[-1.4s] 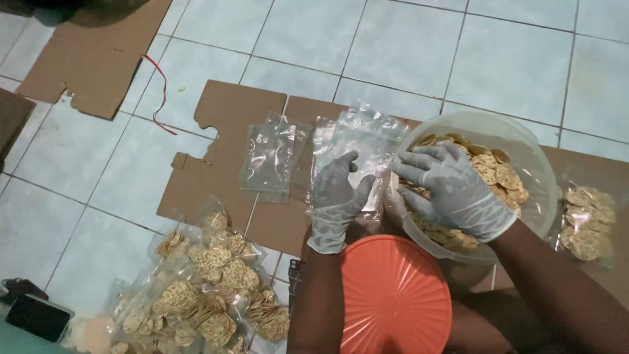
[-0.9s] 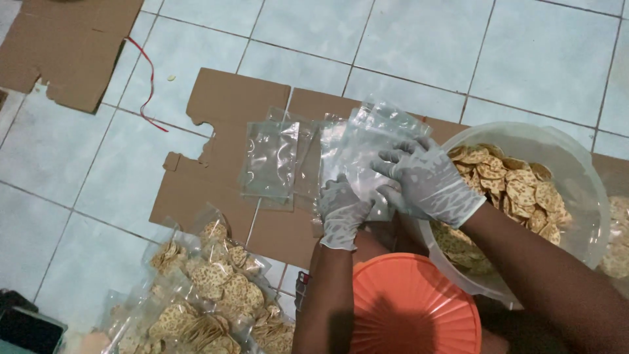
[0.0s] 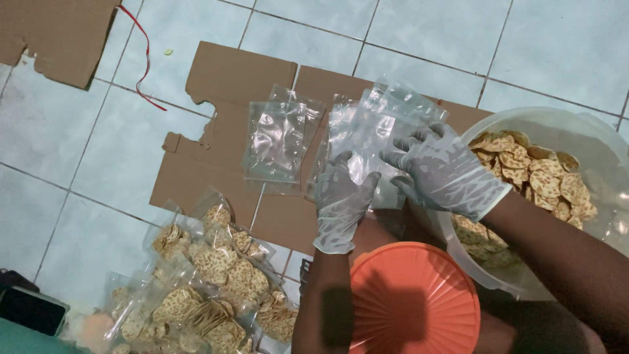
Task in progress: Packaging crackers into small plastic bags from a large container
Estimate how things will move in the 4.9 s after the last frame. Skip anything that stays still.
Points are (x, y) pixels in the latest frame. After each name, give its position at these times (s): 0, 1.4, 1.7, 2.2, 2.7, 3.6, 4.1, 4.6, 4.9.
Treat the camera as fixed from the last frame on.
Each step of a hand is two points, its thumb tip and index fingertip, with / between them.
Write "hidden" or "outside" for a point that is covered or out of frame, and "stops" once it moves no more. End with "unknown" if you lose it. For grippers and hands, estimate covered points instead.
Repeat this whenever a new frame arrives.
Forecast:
small bunch of clear plastic bags: (278, 141) (261, 129) (288, 125) (335, 129) (328, 138) (365, 154) hidden hidden hidden
clear plastic zip bag: hidden hidden hidden hidden hidden (389, 160) (389, 162) (390, 152) (456, 147)
left hand: (379, 173)/(350, 152) (268, 151)/(263, 145) (286, 147)/(280, 140) (368, 158)/(352, 142) (335, 163)/(295, 141) (379, 169)/(370, 141) (375, 167)/(370, 156) (368, 144)/(363, 134) (408, 140)/(399, 135)
right hand: (393, 180)/(389, 160) (310, 180)/(304, 159) (357, 185)/(365, 168) (401, 192)/(413, 169) (382, 190)/(400, 171) (400, 170)/(411, 159) (398, 178)/(410, 167) (406, 171)/(416, 159) (522, 197)/(527, 152)

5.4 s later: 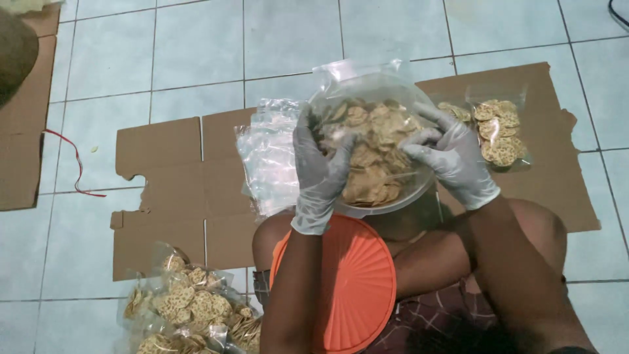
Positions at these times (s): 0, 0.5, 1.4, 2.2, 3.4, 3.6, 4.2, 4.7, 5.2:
clear plastic zip bag: (369, 123) (389, 132) (370, 140) (387, 150) (371, 162) (362, 160) (355, 162) (370, 164) (383, 163)
round orange lid: (334, 283) (334, 283) (334, 283) (334, 283) (334, 283) (371, 284) (397, 285) stops
left hand: (356, 132)/(309, 106) (379, 178)/(384, 164) (379, 169)/(374, 181) (415, 195)/(413, 208) (385, 210)/(356, 140) (372, 218)/(333, 149) (370, 225)/(316, 159) (404, 221)/(365, 128) (399, 195)/(368, 112)
right hand: (404, 149)/(414, 103) (401, 129)/(423, 90) (401, 164)/(395, 114) (427, 151)/(408, 138) (389, 169)/(388, 151) (373, 163)/(373, 143) (380, 166)/(378, 145) (382, 170)/(381, 150) (390, 151)/(390, 135)

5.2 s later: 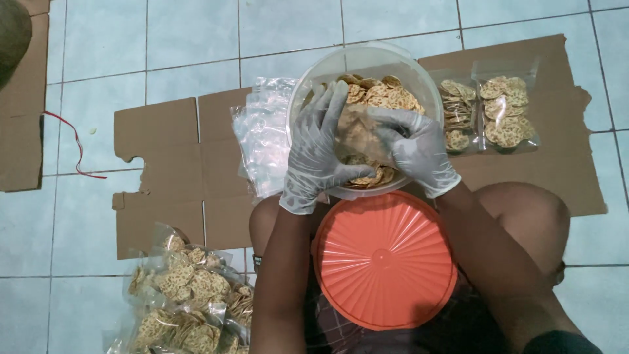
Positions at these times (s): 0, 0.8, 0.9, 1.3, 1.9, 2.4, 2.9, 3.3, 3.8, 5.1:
clear plastic zip bag: (362, 136) (353, 171) (357, 180) (318, 239) (318, 220) (321, 209) (314, 203) (334, 185) (336, 183) (337, 200)
left hand: (380, 170)/(345, 83) (382, 169)/(371, 128) (391, 205)/(376, 144) (345, 253)/(293, 198) (351, 214)/(293, 186) (314, 181)/(304, 166) (314, 195)/(287, 171) (283, 175)/(260, 157) (284, 160)/(256, 143) (376, 234)/(318, 175)
right hand: (370, 124)/(368, 107) (364, 139)/(349, 129) (362, 138)/(350, 132) (324, 196)/(315, 183) (329, 191)/(313, 185) (332, 185)/(316, 176) (337, 183)/(319, 174) (351, 174)/(341, 161) (372, 170)/(353, 152) (353, 255)/(353, 223)

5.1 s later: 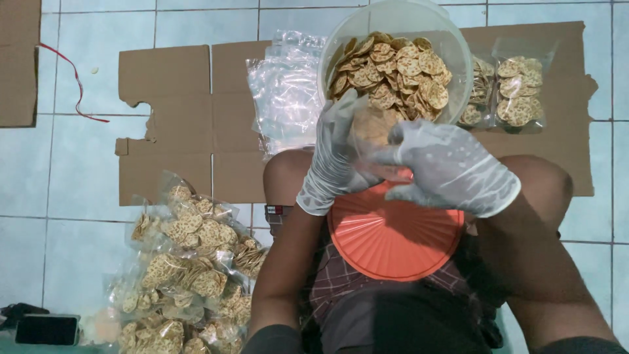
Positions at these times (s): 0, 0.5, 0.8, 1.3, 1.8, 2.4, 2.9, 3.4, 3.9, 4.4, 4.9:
clear plastic zip bag: (374, 143) (358, 145) (352, 159) (340, 162) (338, 156) (336, 158) (327, 153) (328, 155) (320, 151) (324, 150) (323, 146)
left hand: (406, 178)/(363, 112) (387, 173)/(341, 117) (378, 186)/(334, 130) (337, 140)/(315, 128) (333, 134)/(327, 119) (345, 143)/(307, 119) (355, 170)/(303, 125) (354, 164)/(315, 131) (353, 166)/(303, 127) (355, 166)/(303, 123) (354, 169)/(302, 120)
right hand: (382, 197)/(384, 168) (374, 189)/(389, 180) (360, 193)/(380, 173) (338, 183)/(350, 157) (343, 179)/(360, 158) (336, 181)/(342, 151) (338, 172)/(348, 157) (336, 173)/(342, 152) (344, 137)/(342, 121) (375, 133)/(369, 111) (390, 112)/(384, 91)

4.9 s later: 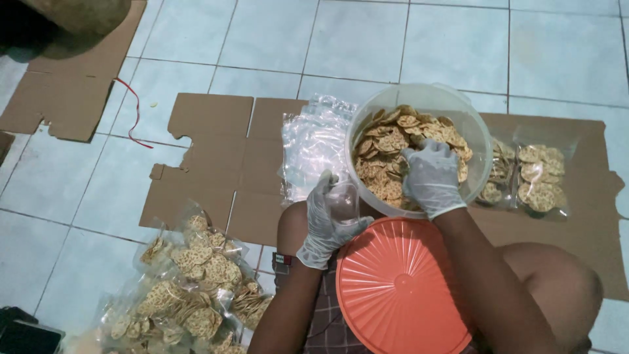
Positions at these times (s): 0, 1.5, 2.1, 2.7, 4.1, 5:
right hand: (411, 178)/(406, 158) (421, 175)/(422, 160) (424, 166)/(417, 154) (412, 170)/(402, 154) (421, 178)/(414, 159) (407, 172)/(413, 141)

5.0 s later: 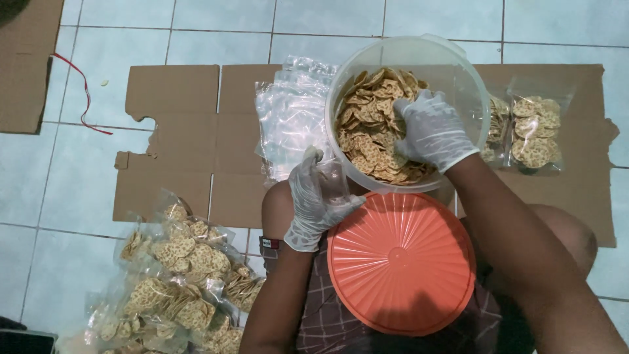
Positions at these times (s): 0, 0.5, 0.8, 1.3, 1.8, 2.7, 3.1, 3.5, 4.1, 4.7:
clear plastic zip bag: (331, 182) (333, 193) (344, 191) (355, 168) (390, 160) (403, 137) (414, 142) (404, 133) (407, 147) (409, 137)
handful of crackers: hidden hidden hidden (397, 154) (414, 123) (461, 107) (467, 117) (400, 139) (405, 152) (407, 139)
left hand: (359, 202)/(307, 156) (367, 207)/(313, 161) (388, 212)/(331, 151) (366, 165)/(338, 125) (380, 126)/(375, 106) (433, 142)/(395, 86) (419, 119)/(402, 91) (403, 98)/(391, 83) (402, 115)/(385, 84) (436, 130)/(386, 69)
right hand: (395, 147)/(400, 110) (389, 144)/(399, 96) (391, 145)/(402, 121) (384, 161)/(391, 151) (410, 135)/(404, 108) (471, 113)/(481, 91) (474, 123)/(503, 94) (449, 120)/(449, 104) (424, 149)/(428, 151) (418, 156)/(425, 144)

